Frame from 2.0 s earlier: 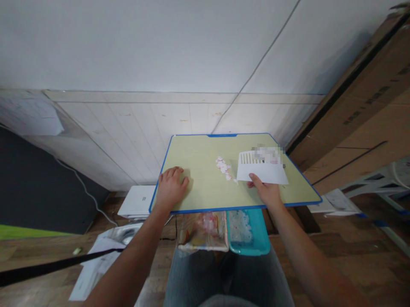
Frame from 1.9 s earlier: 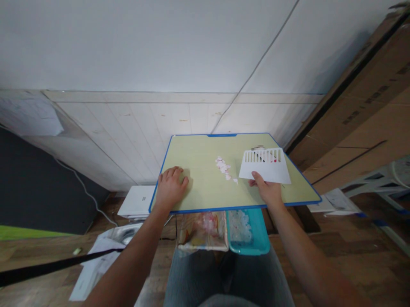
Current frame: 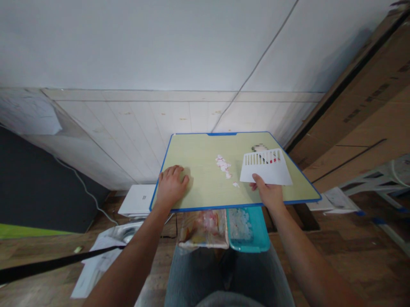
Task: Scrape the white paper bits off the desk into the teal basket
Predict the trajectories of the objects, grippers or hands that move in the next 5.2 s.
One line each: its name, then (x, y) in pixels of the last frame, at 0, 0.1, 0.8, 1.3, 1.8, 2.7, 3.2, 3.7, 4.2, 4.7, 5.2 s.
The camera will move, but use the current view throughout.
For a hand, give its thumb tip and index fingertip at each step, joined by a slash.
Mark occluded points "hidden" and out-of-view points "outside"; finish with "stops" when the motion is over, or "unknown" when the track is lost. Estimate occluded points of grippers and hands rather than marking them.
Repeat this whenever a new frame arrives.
white slotted plastic scraper: (265, 168) (262, 167) (258, 171) (255, 175) (263, 179) (270, 176) (272, 186) (256, 173) (244, 170) (238, 182) (240, 181)
right hand: (250, 172)/(254, 181) (249, 170)/(253, 177) (245, 176)/(249, 183) (242, 182)/(246, 190) (250, 185)/(252, 198) (256, 183)/(259, 190) (259, 190)/(264, 197) (243, 178)/(246, 186) (231, 179)/(235, 185) (227, 193)/(232, 200) (229, 190)/(233, 194)

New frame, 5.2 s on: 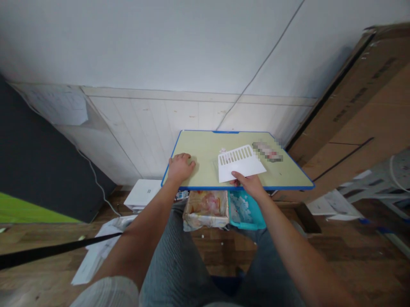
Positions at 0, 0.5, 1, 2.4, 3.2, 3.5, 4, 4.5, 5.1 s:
white slotted plastic scraper: (240, 164) (251, 158) (259, 148) (253, 163) (245, 166) (243, 166) (244, 166) (254, 156) (245, 156)
left hand: (192, 161)/(191, 158) (196, 151)/(193, 150) (205, 143)/(205, 141) (207, 144)/(207, 143) stops
right hand: (230, 170)/(234, 177) (240, 163)/(243, 172) (246, 155)/(249, 163) (241, 170)/(244, 182) (233, 174)/(237, 185) (232, 175)/(236, 186) (233, 176)/(236, 186) (240, 162)/(242, 170) (233, 164)/(239, 177)

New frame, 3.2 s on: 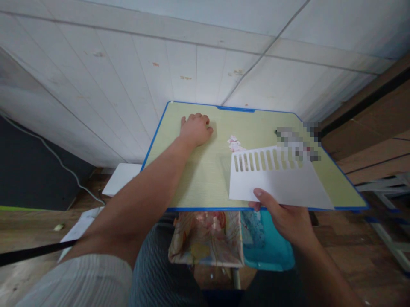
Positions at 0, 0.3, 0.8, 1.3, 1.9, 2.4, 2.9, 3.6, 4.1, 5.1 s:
white slotted plastic scraper: (275, 177) (273, 177) (274, 177) (290, 158) (275, 157) (268, 168) (270, 173) (250, 173) (302, 139) (288, 140)
right hand: (253, 188)/(257, 207) (252, 190)/(257, 208) (253, 190)/(257, 209) (261, 165)/(263, 176) (253, 169)/(259, 188) (247, 181)/(251, 200) (252, 187)/(259, 207) (231, 191)/(240, 207) (279, 151)/(282, 151) (266, 149)/(271, 157)

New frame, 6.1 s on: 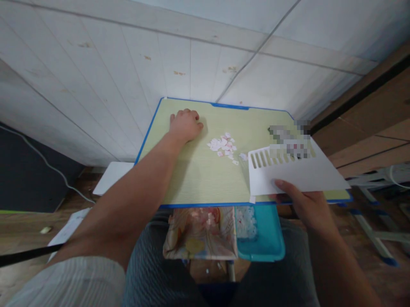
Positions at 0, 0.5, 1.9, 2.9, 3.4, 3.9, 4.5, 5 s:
white slotted plastic scraper: (293, 168) (278, 146) (292, 171) (268, 139) (283, 153) (307, 166) (304, 172) (295, 170)
left hand: (199, 124)/(198, 121) (199, 124)/(199, 121) (199, 124)/(199, 120) (199, 124)/(197, 121) (199, 125)/(198, 121) (199, 124)/(198, 121) (197, 124)/(196, 120) (181, 138)/(178, 130)
right hand: (272, 180)/(280, 188) (256, 157)/(261, 167) (275, 178)/(280, 185) (248, 152)/(254, 167) (262, 165)/(269, 179) (284, 177)/(288, 191) (285, 182)/(290, 191) (277, 180)/(282, 184)

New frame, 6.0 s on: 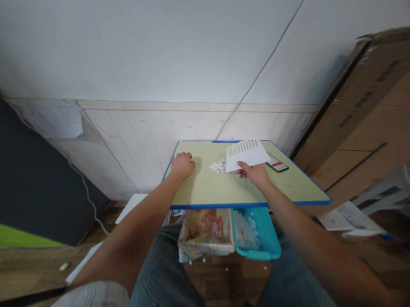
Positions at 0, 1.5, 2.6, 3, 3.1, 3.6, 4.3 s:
white slotted plastic scraper: (246, 156) (228, 155) (264, 172) (262, 176) (263, 177) (249, 158) (249, 178)
left hand: (191, 161)/(191, 160) (200, 155)/(201, 152) stops
right hand: (235, 162)/(239, 165) (219, 167)/(226, 175) (250, 179)/(263, 192) (251, 183)/(263, 191) (252, 183)/(263, 189) (235, 168)/(242, 177) (236, 190)/(247, 205)

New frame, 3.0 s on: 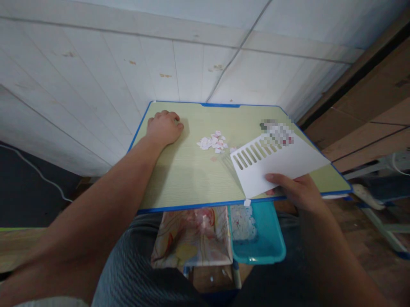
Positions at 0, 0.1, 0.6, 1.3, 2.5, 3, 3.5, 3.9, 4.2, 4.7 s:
white slotted plastic scraper: (277, 163) (278, 164) (261, 135) (257, 166) (246, 127) (261, 132) (264, 137) (285, 144) (273, 144) (255, 133)
white paper bits: (214, 142) (214, 143) (210, 143) (210, 143) (205, 144) (210, 143) (213, 143) (214, 143) (213, 143) (209, 143)
right hand: (260, 173)/(274, 183) (261, 173)/(274, 180) (237, 149)/(244, 162) (237, 182)/(250, 202) (229, 143)/(237, 156) (237, 149)/(243, 162) (243, 153)/(246, 167) (257, 155)/(260, 164) (249, 158)/(254, 173) (234, 150)/(240, 166)

